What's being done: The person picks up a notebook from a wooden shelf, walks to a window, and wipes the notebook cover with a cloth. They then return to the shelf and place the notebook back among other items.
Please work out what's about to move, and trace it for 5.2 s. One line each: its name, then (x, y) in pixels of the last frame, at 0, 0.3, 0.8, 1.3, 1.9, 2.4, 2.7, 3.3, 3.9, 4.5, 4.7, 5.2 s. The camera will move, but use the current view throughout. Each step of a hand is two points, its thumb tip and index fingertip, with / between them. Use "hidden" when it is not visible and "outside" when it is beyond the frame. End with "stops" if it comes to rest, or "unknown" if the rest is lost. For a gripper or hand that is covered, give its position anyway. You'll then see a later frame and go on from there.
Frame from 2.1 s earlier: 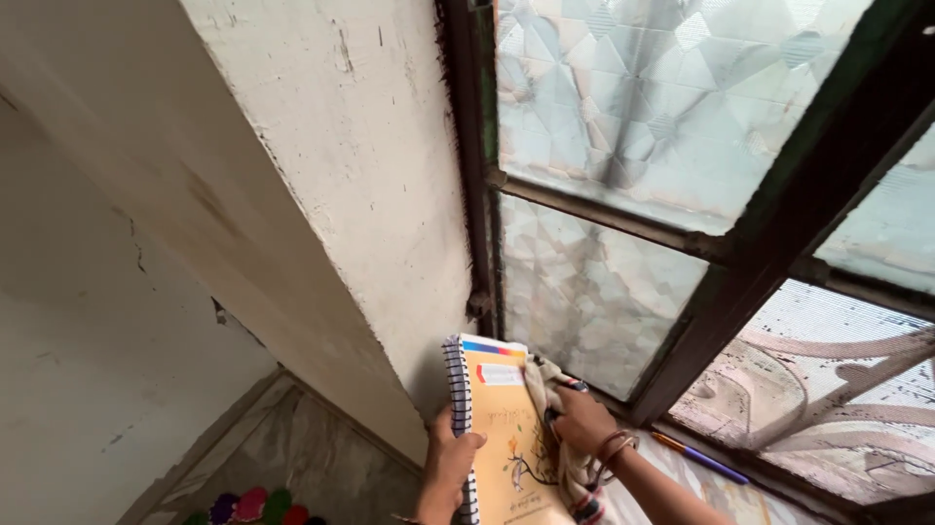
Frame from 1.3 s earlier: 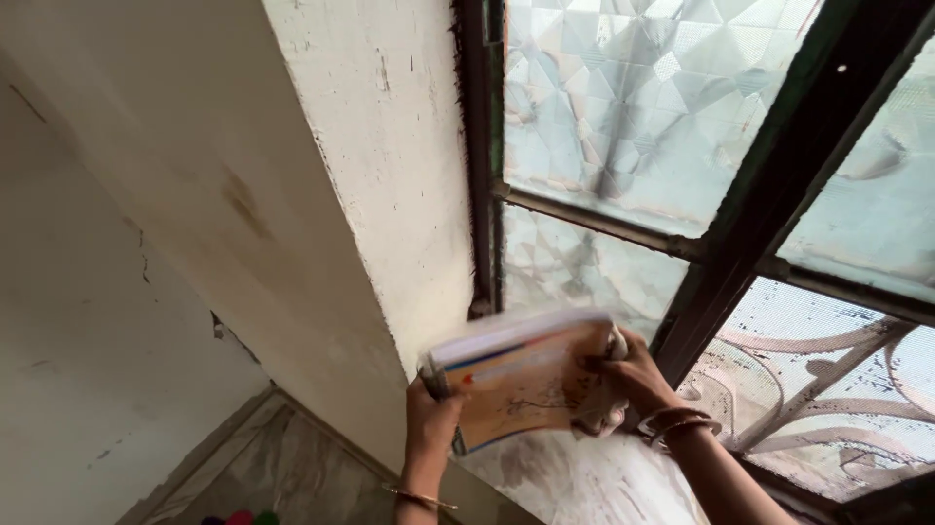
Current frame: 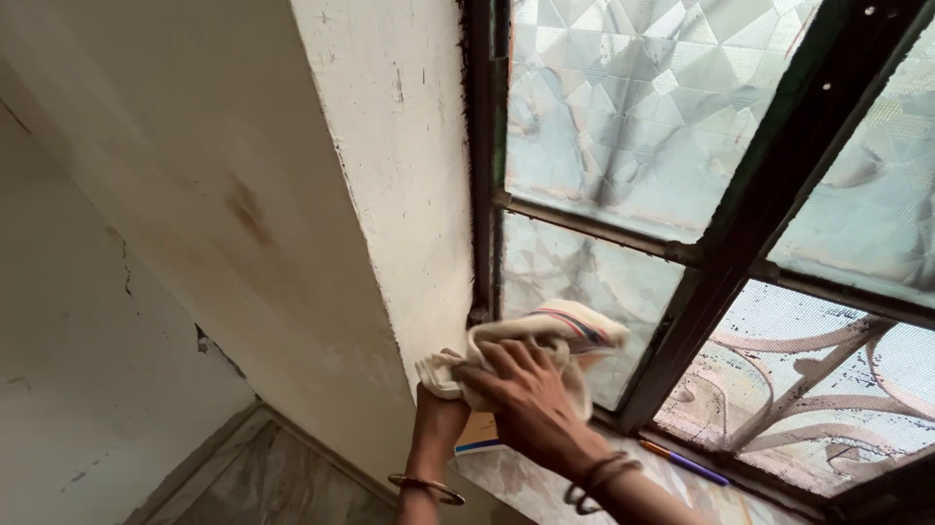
spiral notebooks with orange bird cover: (479, 426) (495, 409) (537, 406) (529, 395) (536, 397) (544, 400) (530, 423) (542, 386) (578, 445) (558, 494) (553, 505) (574, 498)
cream striped cloth: (538, 344) (575, 358) (693, 427) (620, 411) (621, 398) (649, 384) (623, 348) (658, 401) outside outside outside outside
left hand: (478, 385)/(467, 367) (453, 388)/(448, 383) (475, 366)/(478, 356) (474, 366)/(484, 353) (480, 359)/(488, 326) (487, 357)/(504, 352) (507, 348)/(509, 334) (491, 357)/(510, 341) (542, 488)/(548, 446) outside/(574, 513) outside outside/(554, 503)
right hand: (515, 376)/(487, 345) (566, 375)/(555, 332) (603, 389)/(594, 316) (598, 382)/(585, 362) (597, 353)/(591, 349) (579, 329)/(587, 322) (510, 369)/(510, 324) (600, 342)/(603, 324) (655, 454)/(642, 434) outside outside outside

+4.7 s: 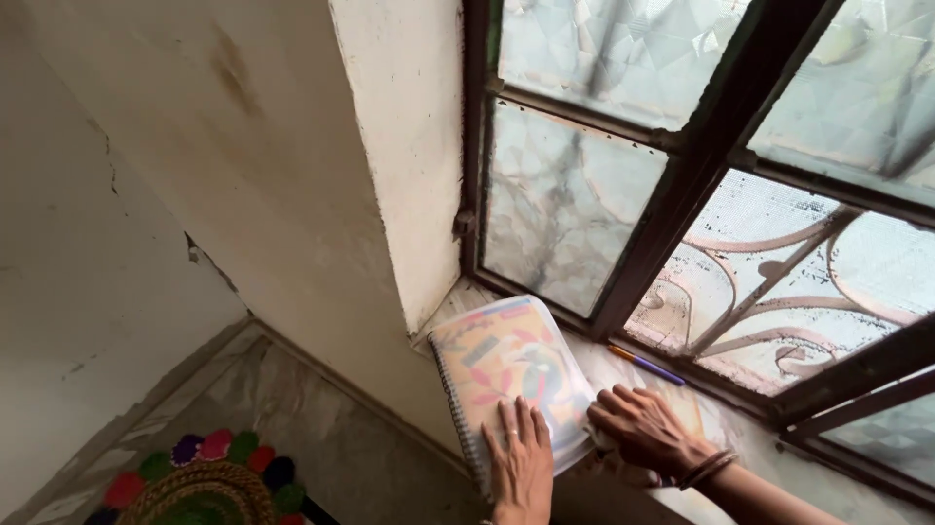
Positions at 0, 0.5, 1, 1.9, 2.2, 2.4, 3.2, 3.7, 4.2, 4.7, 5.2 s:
spiral notebooks with orange bird cover: (511, 382) (532, 380) (507, 407) (549, 403) (504, 411) (503, 400) (511, 390) (511, 356) (343, 384) outside outside
cream striped cloth: (625, 455) (648, 434) (556, 344) (466, 342) (535, 368) (581, 354) (585, 331) (652, 415) (652, 415) (652, 415) hidden
left hand: (538, 447)/(532, 405) (548, 411)/(514, 385) (459, 398)/(459, 414) (456, 410)/(462, 410) (456, 412)/(460, 407) (474, 409)/(485, 417) (500, 402)/(489, 395) (498, 370)/(491, 369) (264, 434)/(259, 426) outside unknown
right hand: (609, 431)/(592, 415) (639, 431)/(614, 407) (535, 355)/(558, 295) (482, 391)/(436, 377) (559, 433)/(527, 401) (585, 420)/(561, 379) (607, 382)/(573, 341) (551, 332)/(550, 308) (429, 334)/(401, 281) (7, 493)/(1, 443) outside

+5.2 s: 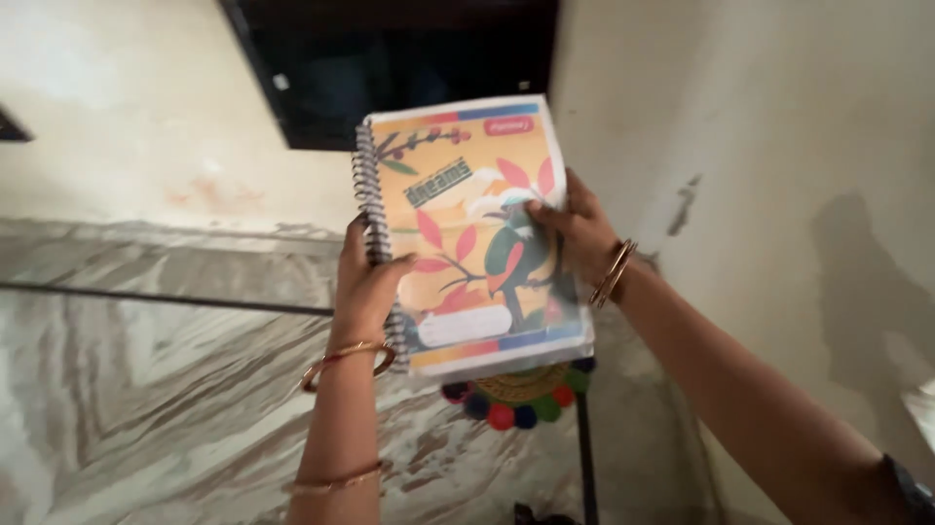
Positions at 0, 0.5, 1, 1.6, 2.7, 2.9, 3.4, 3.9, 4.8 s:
spiral notebooks with orange bird cover: (473, 236) (288, 221) (146, 198) outside outside outside outside outside outside
left hand: (413, 260)/(384, 222) (244, 264)/(187, 235) (91, 244)/(33, 216) outside outside outside outside outside outside
right hand: (528, 207)/(531, 171) (341, 181)/(345, 151) (197, 160)/(198, 134) (5, 157)/(5, 130) outside outside outside outside outside

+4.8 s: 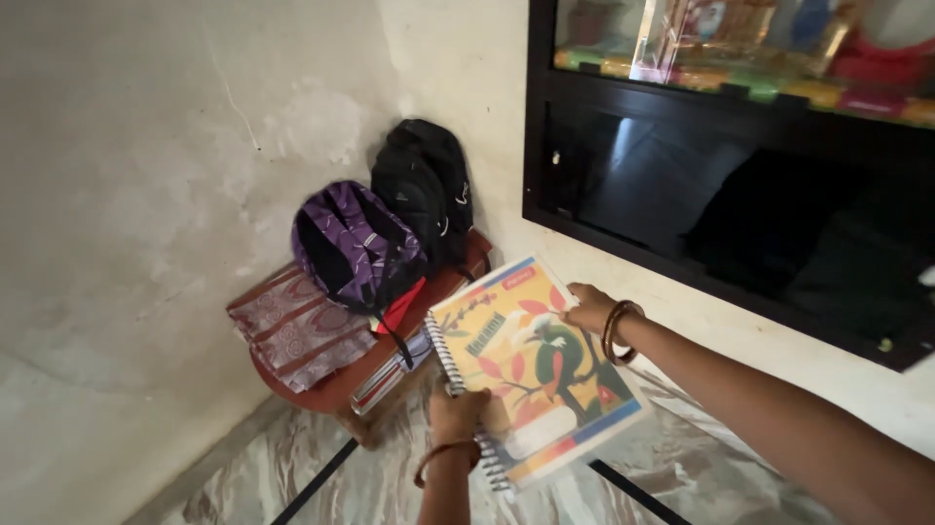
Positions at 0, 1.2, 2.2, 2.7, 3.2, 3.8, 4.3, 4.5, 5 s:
spiral notebooks with orange bird cover: (535, 370) (435, 344) (432, 382) (447, 389) (464, 399) (441, 433) (408, 454) (420, 449) (387, 420)
left hand: (487, 391)/(467, 376) (409, 364)/(395, 352) (405, 396)/(394, 389) (412, 391)/(411, 387) (434, 394)/(432, 387) (392, 433)/(382, 435) (380, 483)/(382, 469) (386, 463)/(380, 450) (355, 434)/(348, 425)
right hand: (561, 313)/(569, 285) (472, 330)/(472, 313) (464, 367)/(463, 356) (473, 360)/(471, 344) (489, 366)/(489, 350) (468, 413)/(457, 388) (444, 433)/(430, 410) (449, 431)/(437, 412) (440, 417)/(434, 404)

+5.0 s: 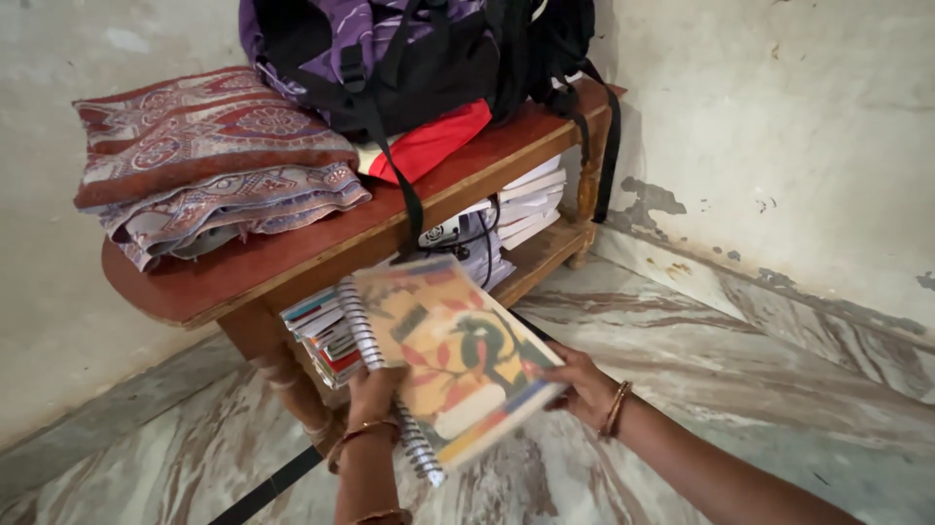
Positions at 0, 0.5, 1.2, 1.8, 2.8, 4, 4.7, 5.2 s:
spiral notebooks with orange bird cover: (450, 357) (396, 296) (365, 271) (394, 245) (353, 280) (354, 266) hidden hidden
stack of books with teal and red edges: (321, 338) (321, 338) (321, 338) (321, 338) (321, 338) (321, 338) (394, 289) (385, 278)
left hand: (401, 364)/(394, 352) (359, 305)/(348, 295) (313, 272)/(302, 267) (381, 280)/(375, 231) (373, 279)/(324, 290) (378, 277)/(323, 269) (376, 296)/(364, 258) (393, 294)/(372, 256)
right hand: (532, 373)/(524, 355) (430, 326)/(428, 319) (370, 287)/(385, 276) (379, 255)/(384, 239) (393, 292)/(379, 256) (389, 295)/(386, 262) (412, 301)/(398, 255) (405, 309)/(396, 270)

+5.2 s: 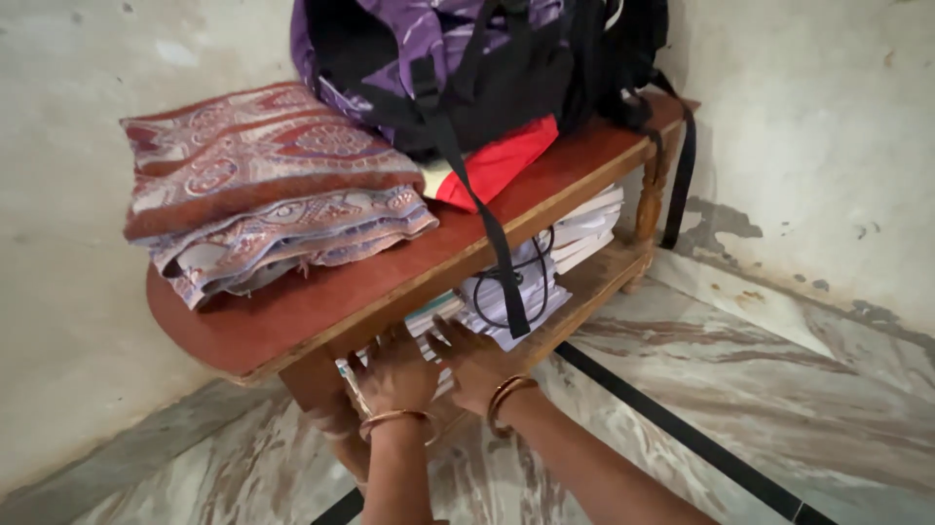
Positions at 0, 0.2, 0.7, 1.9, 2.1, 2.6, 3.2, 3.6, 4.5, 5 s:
stack of books with teal and red edges: (418, 338) (397, 384) (380, 395) (383, 330) (368, 321) (359, 324) (372, 318) (368, 336) (358, 335) (346, 341)
left hand: (432, 359)/(396, 311) (481, 361)/(471, 349) (453, 405)/(429, 376) (395, 365)/(374, 314) (387, 369)/(358, 315) (358, 318)/(345, 319) (379, 316)/(369, 310) (381, 384)/(360, 351) (372, 401)/(363, 382) (377, 412)/(348, 386)
right hand: (451, 378)/(431, 327) (481, 348)/(473, 339) (504, 379)/(476, 355) (441, 346)/(413, 298) (424, 345)/(394, 298) (386, 363)/(371, 301) (396, 355)/(381, 308) (404, 369)/(392, 332) (418, 396)/(404, 372) (409, 399)/(391, 371)

